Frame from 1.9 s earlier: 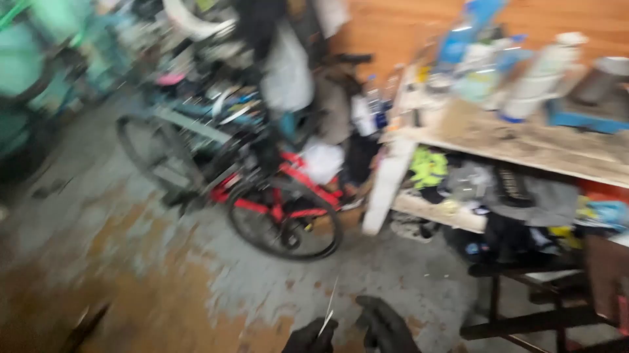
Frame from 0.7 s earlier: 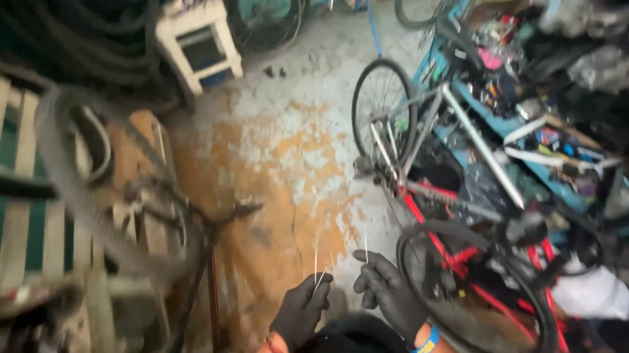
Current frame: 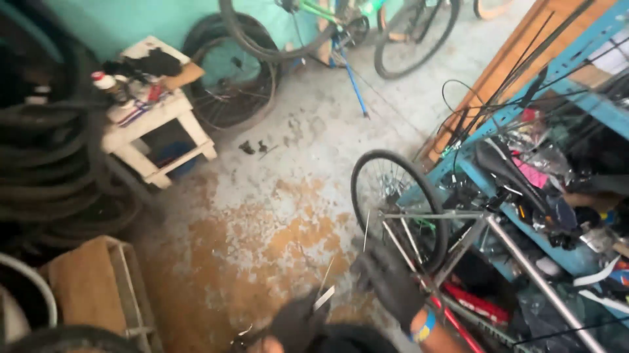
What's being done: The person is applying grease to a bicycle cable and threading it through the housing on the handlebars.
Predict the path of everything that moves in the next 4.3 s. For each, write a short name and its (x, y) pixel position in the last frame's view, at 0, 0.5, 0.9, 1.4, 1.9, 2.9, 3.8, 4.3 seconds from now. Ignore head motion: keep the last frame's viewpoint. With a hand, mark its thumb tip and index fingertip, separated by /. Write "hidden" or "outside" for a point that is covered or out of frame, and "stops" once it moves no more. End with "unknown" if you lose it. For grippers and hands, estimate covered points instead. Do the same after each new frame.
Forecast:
thin steel bicycle cable: (327, 271) (337, 111) (359, 31) outside outside outside outside outside
small silver metal pick tool: (324, 297) (325, 138) (353, 65) outside outside outside stops
left hand: (326, 305)/(326, 288) (328, 138)/(325, 147) (353, 65)/(358, 68) outside outside outside stops
right hand: (364, 256)/(355, 241) (358, 97)/(353, 94) (398, 16)/(395, 14) outside outside outside outside outside

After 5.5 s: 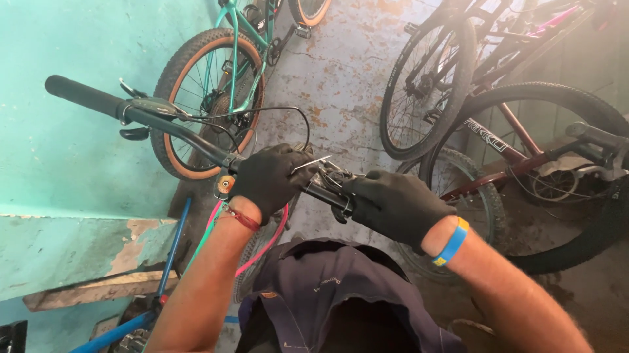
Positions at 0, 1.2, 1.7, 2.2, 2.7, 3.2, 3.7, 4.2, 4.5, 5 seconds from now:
thin steel bicycle cable: (334, 182) (346, 197) (353, 196) (355, 199) (360, 197) (415, 240) (419, 241) (416, 243) (418, 243) (409, 230)
small silver metal pick tool: (312, 163) (310, 167) (324, 198) (340, 232) (343, 229) (345, 223) stops
black handlebar of the bright green bicycle: (235, 163) (247, 160) (270, 157) (277, 157) (286, 160) (284, 159) (285, 158) (281, 159) (280, 161) (276, 162)
left hand: (315, 168)/(314, 161) (313, 173)/(312, 166) (318, 197)/(318, 192) (354, 228)/(340, 217) (356, 226)/(340, 217) (354, 217)/(341, 210) (354, 218)/(342, 210) (351, 222)/(338, 211) (353, 223)/(340, 210) (352, 222)/(343, 210)
right hand: (350, 209)/(345, 191) (363, 217)/(360, 205) (371, 214)/(372, 203) (375, 217)/(363, 207) (377, 213)/(368, 201) (375, 203)/(363, 192) (379, 203)/(370, 192) (374, 206)/(363, 193) (375, 205)/(363, 193) (383, 202)/(367, 191)

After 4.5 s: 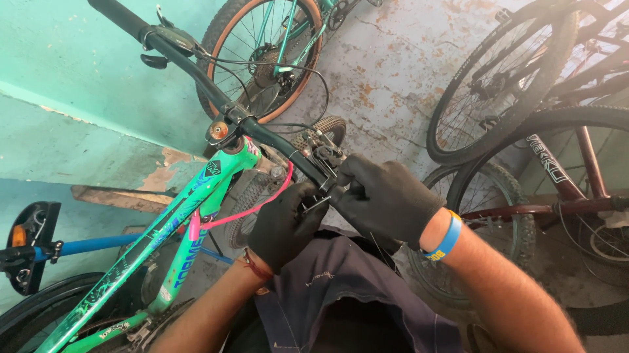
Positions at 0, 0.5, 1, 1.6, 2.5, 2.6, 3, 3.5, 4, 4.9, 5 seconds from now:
thin steel bicycle cable: (376, 245) (375, 230) (377, 227) (376, 231) (373, 231) (372, 233) (323, 168) (373, 249) stops
small silver metal pick tool: (316, 204) (316, 201) (318, 199) (318, 197) (288, 161) (294, 148) hidden hidden hidden hidden hidden
left hand: (326, 206)/(320, 189) (325, 204)/(321, 190) (327, 200)/(322, 185) (329, 200)/(322, 186) (298, 165)/(297, 153) (290, 160)/(290, 147) (282, 168)/(277, 168) (300, 150)/(291, 159) (300, 147)/(295, 160) (301, 153)/(297, 155) (305, 154)/(301, 156)
right hand: (345, 193)/(339, 177) (357, 193)/(347, 177) (359, 192)/(348, 173) (358, 196)/(347, 176) (344, 188)/(342, 170) (344, 190)/(343, 171) (332, 188)/(337, 175) stops

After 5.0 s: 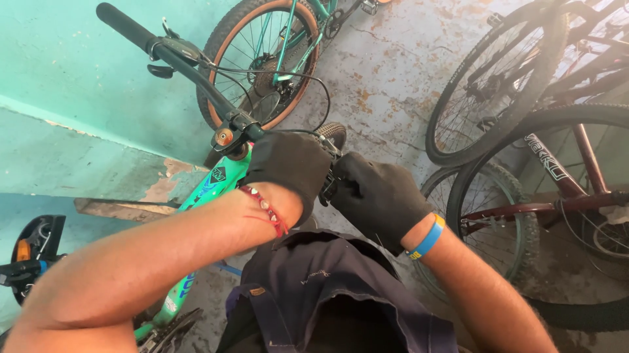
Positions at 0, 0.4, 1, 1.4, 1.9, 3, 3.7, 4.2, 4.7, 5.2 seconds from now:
thin steel bicycle cable: (381, 245) (381, 249) (330, 163) (335, 178) (327, 190) (344, 161) (237, 51) (225, 41) (227, 84) (233, 9)
small silver metal pick tool: hidden hidden (260, 108) (265, 149) (302, 126) (312, 116) (206, 24) (233, 98) (234, 62) (221, 66)
left hand: (308, 158)/(305, 160) (308, 164)/(305, 165) (329, 158)/(318, 156) (273, 149)/(294, 161) (299, 131)/(304, 139) (298, 129)/(308, 126) (202, 48)/(203, 44) (236, 106)/(248, 103) (241, 67)/(248, 78) (245, 67)/(239, 81)
right hand: (340, 186)/(345, 174) (339, 185)/(341, 176) (342, 172)/(345, 165) (343, 204)/(360, 192) (345, 212)/(324, 202) (345, 176)/(356, 161) (288, 111)/(297, 103) (249, 75)/(264, 76) outside outside

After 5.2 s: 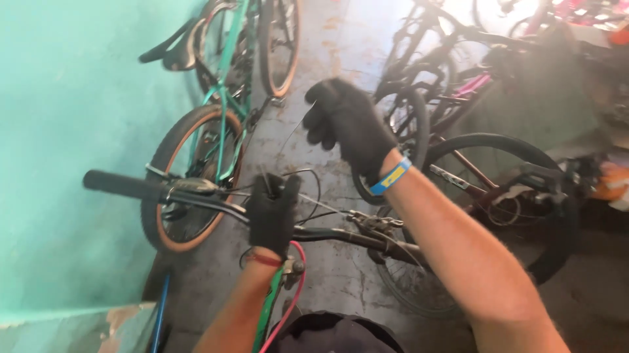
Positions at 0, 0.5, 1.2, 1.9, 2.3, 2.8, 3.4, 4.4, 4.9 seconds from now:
thin steel bicycle cable: (295, 137) (269, 147) (288, 173) (274, 159) (317, 180) (286, 149) (328, 192) (312, 160) (294, 164)
small silver metal pick tool: (266, 181) (293, 162) hidden hidden hidden hidden hidden (304, 171) (302, 170)
left hand: (295, 176)/(282, 189) (299, 164)/(315, 189) (294, 173)/(302, 184) (217, 104)/(238, 129) (239, 124)/(270, 145) (257, 116)/(278, 118) (306, 172)/(313, 169) (329, 183)/(321, 179) (308, 187)/(307, 184)
right hand: (312, 85)/(305, 97) (334, 184)/(323, 188) (255, 110)/(257, 117) (217, 68)/(227, 90) (291, 153)/(290, 159) (310, 168)/(318, 194) (301, 110)/(294, 117) (315, 166)/(313, 170) (373, 238)/(371, 209)

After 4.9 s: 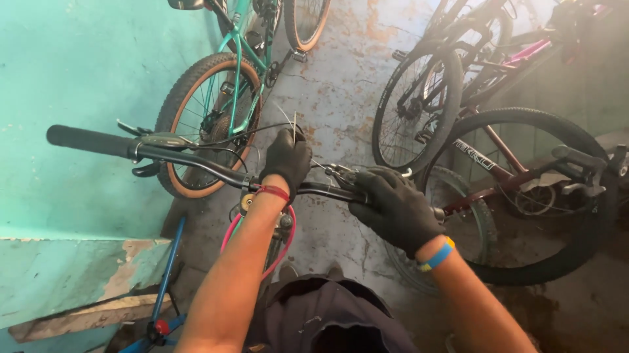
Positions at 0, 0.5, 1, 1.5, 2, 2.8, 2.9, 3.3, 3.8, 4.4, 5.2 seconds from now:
thin steel bicycle cable: (287, 120) (295, 135) (301, 141) (297, 140) (295, 139) (295, 139) (296, 139) (293, 142) (303, 144) (301, 144) (293, 140)
small silver metal pick tool: (295, 127) (331, 159) (378, 199) (374, 203) (371, 202) (367, 200) (367, 201) (375, 204) (376, 211) (369, 211) (367, 206)
left hand: (299, 146)/(300, 144) (348, 126)/(363, 131) (346, 173)/(331, 180) (342, 166)/(327, 183) (330, 169)/(327, 182) (331, 167)/(326, 187) (336, 166)/(327, 187) (334, 161)/(313, 190) (343, 175)/(322, 195) (342, 167)/(322, 196) (337, 164)/(317, 189)
right hand: (354, 207)/(358, 177) (353, 179)/(350, 155) (386, 211)/(389, 201) (392, 221)/(401, 213) (386, 217)/(393, 210) (385, 213)/(383, 201) (382, 213)/(380, 200) (383, 220)/(387, 208) (380, 227)/(391, 224) (380, 230)/(381, 223) (383, 220)/(377, 216)

